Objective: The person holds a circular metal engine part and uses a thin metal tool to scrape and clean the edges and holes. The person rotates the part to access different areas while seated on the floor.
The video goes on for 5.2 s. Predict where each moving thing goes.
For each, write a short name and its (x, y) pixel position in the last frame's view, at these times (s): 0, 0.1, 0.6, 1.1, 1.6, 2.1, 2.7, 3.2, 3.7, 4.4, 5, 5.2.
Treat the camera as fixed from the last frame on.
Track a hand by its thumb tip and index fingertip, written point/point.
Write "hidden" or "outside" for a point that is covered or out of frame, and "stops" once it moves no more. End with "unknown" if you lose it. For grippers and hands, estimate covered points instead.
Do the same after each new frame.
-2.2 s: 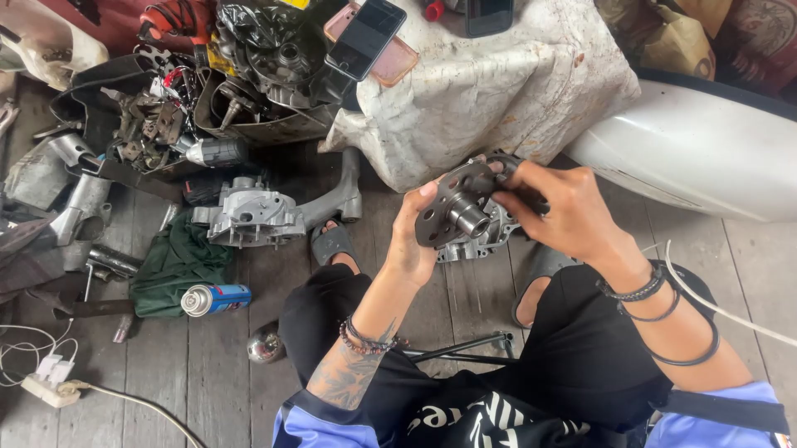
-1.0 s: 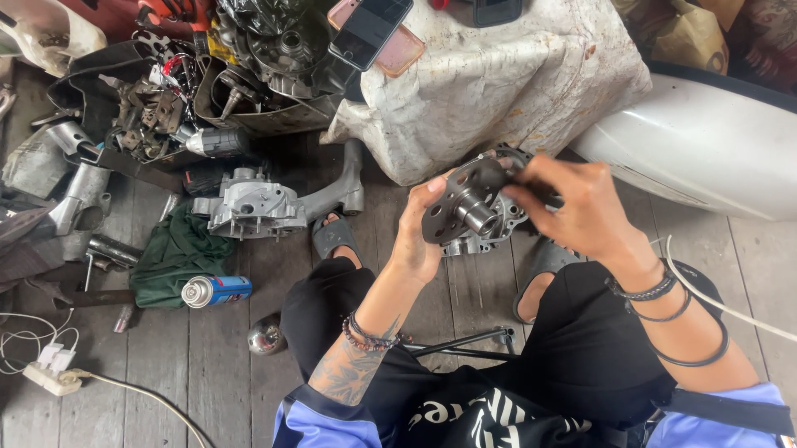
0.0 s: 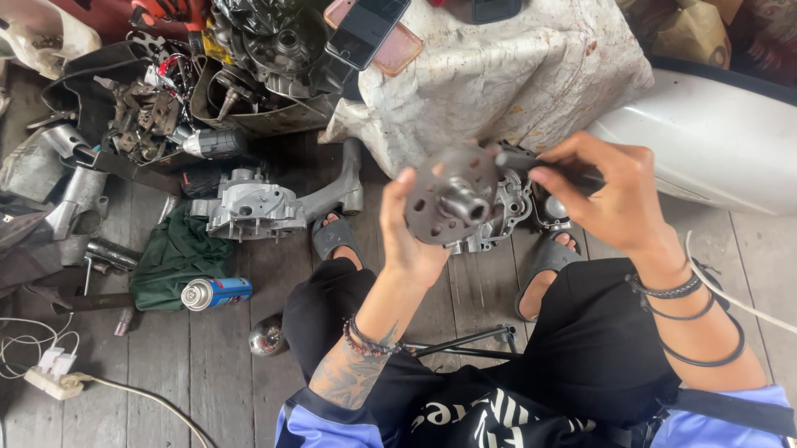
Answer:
round perforated metal clutch plate with hub: (451, 194) (438, 186) (452, 182) (477, 170) (474, 174) (473, 175) (468, 172) (470, 170) (480, 176) (464, 165) (478, 161) (480, 162)
dark flat metal file: (554, 171) (577, 163) (549, 206) (498, 243) (498, 234) (492, 227) (497, 231) (498, 237) (562, 218) (546, 198) (578, 177) (584, 172)
left hand: (408, 169)/(470, 149) (387, 159)/(452, 136) (382, 157)/(462, 115) (430, 156)/(498, 125) (431, 156)/(492, 132) (433, 158)/(492, 131) (430, 157)/(484, 128) (427, 144)/(483, 127) (443, 155)/(500, 125) (402, 137)/(459, 96) (459, 167)/(475, 112) (458, 168)/(478, 113)
right hand: (533, 174)/(543, 168) (552, 157)/(562, 142) (528, 214)/(532, 196) (491, 249)/(496, 232) (488, 245)/(495, 232) (489, 235)/(500, 223) (487, 236)/(496, 227) (496, 248)/(495, 232) (520, 238)/(513, 227) (541, 203)/(529, 192) (503, 233)/(534, 200) (502, 222)/(540, 193)

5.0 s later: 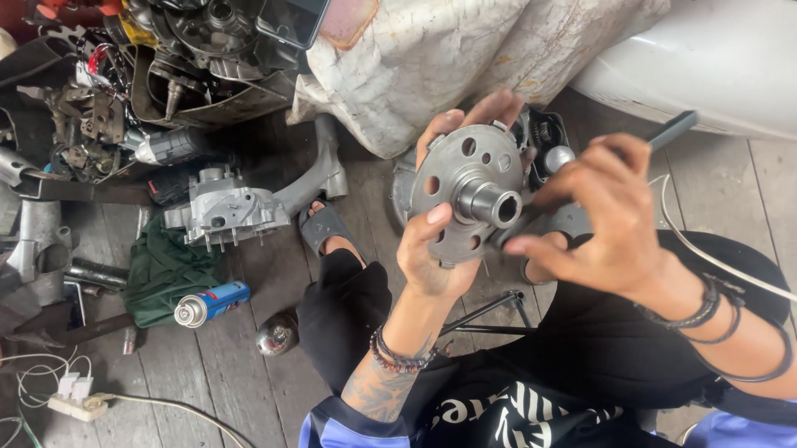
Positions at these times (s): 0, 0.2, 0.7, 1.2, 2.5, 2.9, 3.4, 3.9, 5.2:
round perforated metal clutch plate with hub: (470, 194) (472, 195) (482, 197) (493, 204) (440, 195) (412, 171) (419, 179) (430, 176) (439, 187)
dark flat metal file: (595, 177) (604, 170) (600, 174) (585, 176) (571, 158) hidden hidden hidden hidden
left hand: (446, 208)/(458, 125) (445, 209)/(462, 128) (458, 215)/(481, 137) (406, 190)/(475, 112) (402, 179)/(439, 117) (363, 156)/(378, 118) (371, 141)/(387, 145) (380, 136)/(397, 147) (393, 143)/(420, 131)
right hand: (509, 255)/(542, 204) (506, 242)/(549, 197) (492, 265)/(537, 221) (616, 246)/(550, 173) (547, 182)/(566, 128) (528, 202)/(524, 190) (478, 179)/(481, 172) (491, 188)/(497, 179) (527, 159)/(532, 150)

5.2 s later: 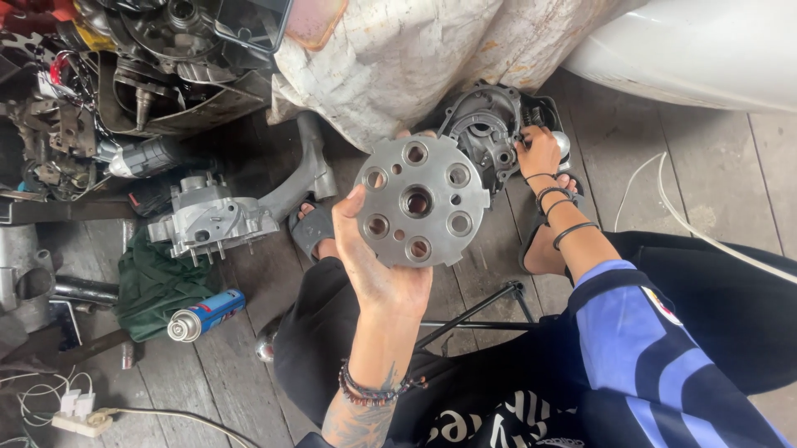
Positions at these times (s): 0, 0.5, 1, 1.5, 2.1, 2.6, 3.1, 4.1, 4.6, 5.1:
round perforated metal clutch plate with hub: (418, 202) (411, 201) (423, 221) (441, 242) (446, 239) (464, 249) (466, 257) (454, 274) (483, 259) (478, 266)
long steel nail: hidden (525, 105) (609, 141) (565, 355) (524, 327) (537, 346) (549, 353) (546, 353) (544, 368) (538, 372)
left hand: (363, 158)/(394, 141) (345, 154)/(384, 133) (345, 197)/(405, 134) (366, 224)/(414, 181) (372, 221)/(425, 190) (392, 228)/(463, 217) (402, 238)/(462, 217) (401, 250)/(467, 225) (420, 237)/(464, 207) (421, 236)/(464, 239)
right hand: (518, 144)/(523, 134) (531, 89)/(535, 90) (596, 47)/(548, 11) (634, 393)/(587, 330) (561, 352)/(550, 332) (492, 356)/(465, 289) (487, 327)/(489, 328) (475, 351)/(465, 334) (471, 363)/(462, 342) (470, 373)/(457, 346)

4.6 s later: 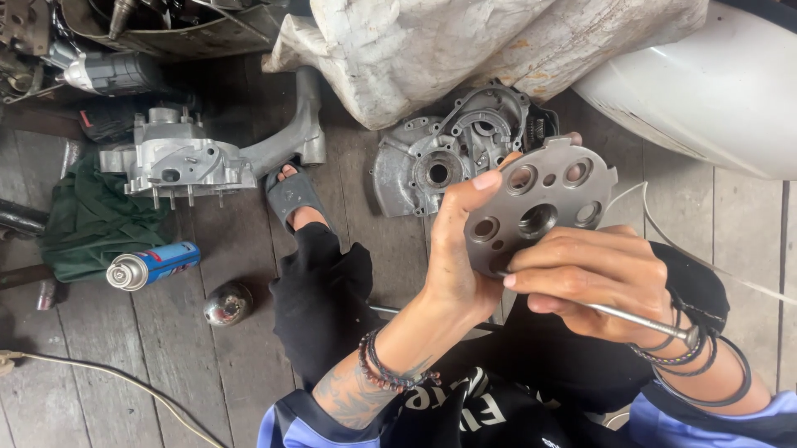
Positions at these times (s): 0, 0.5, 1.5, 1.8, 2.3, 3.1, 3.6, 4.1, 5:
left hand: (490, 177)/(522, 164) (493, 176)/(525, 190) (505, 176)/(525, 199) (501, 174)/(523, 196) (507, 175)/(528, 198) (504, 175)/(527, 198) (501, 175)/(524, 193) (509, 191)/(556, 179) (508, 191)/(535, 195)

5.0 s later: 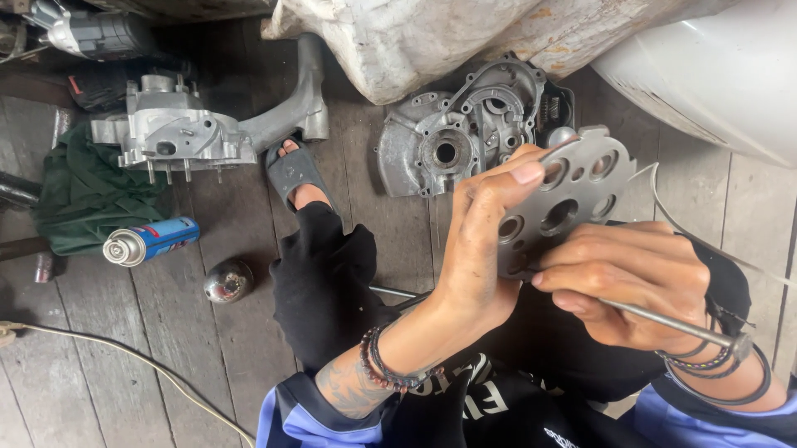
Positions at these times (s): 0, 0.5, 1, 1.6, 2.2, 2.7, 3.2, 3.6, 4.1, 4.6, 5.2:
round perforated metal clutch plate with hub: (562, 207) (568, 207) (568, 213) (552, 211) (548, 213) (570, 207) (572, 202) (575, 202) (565, 214) (617, 231) (551, 225)
long steel nail: (633, 310) (630, 309) (638, 324) (631, 301) (649, 338) (663, 335) (673, 322) (653, 332) (662, 326) (699, 357) (683, 365)
left hand: (539, 176)/(567, 182) (547, 174)/(562, 194) (556, 183)/(598, 154) (507, 173)/(541, 171) (510, 185)/(571, 138) (540, 236)/(581, 155) (548, 248)/(581, 151) (542, 242)/(574, 153) (496, 191)/(500, 206) (606, 222)/(620, 145) (581, 198)/(605, 172)
right hand: (558, 293)/(539, 282) (546, 295)/(536, 287) (563, 293)/(547, 276) (592, 306)/(571, 281) (580, 318)/(559, 287) (591, 318)/(578, 298) (584, 285)/(574, 272) (568, 295)/(562, 289) (602, 315)/(572, 291) (645, 343)/(625, 315) (617, 340)/(583, 304)

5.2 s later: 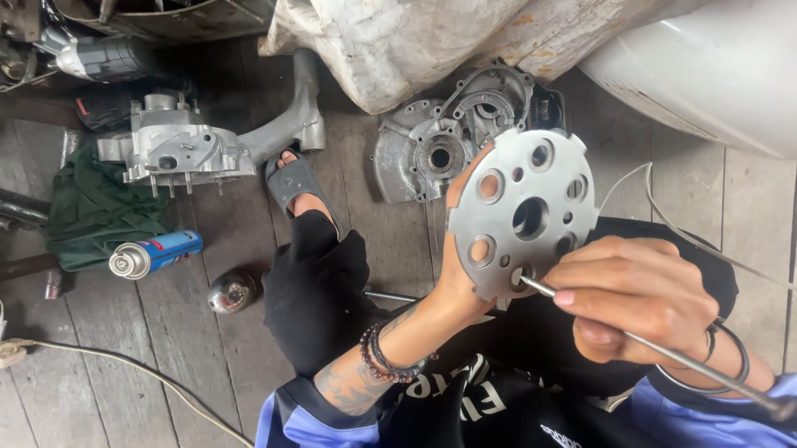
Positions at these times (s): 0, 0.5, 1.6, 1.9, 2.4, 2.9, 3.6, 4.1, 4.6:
round perforated metal clutch plate with hub: (526, 218) (506, 223) (509, 221) (515, 223) (516, 221) (522, 223) (533, 227) (542, 231) (545, 235)
long steel nail: (651, 345) (652, 348) (625, 339) (625, 338) (627, 332) (629, 326) (609, 330) (608, 326) (613, 331)
left hand: (549, 189)/(574, 166) (519, 170)/(540, 144) (510, 159)/(556, 140) (496, 151)/(557, 145) (489, 154)/(569, 143) (505, 156)/(579, 150) (541, 184)/(599, 181) (532, 178)/(607, 189) (540, 186)/(609, 194)
right hand: (589, 323)/(559, 292) (589, 316)/(573, 291) (558, 324)/(530, 301) (561, 323)/(533, 304) (561, 320)/(530, 296) (564, 313)/(533, 290) (539, 330)/(520, 307) (539, 323)/(524, 303) (543, 329)/(527, 312)

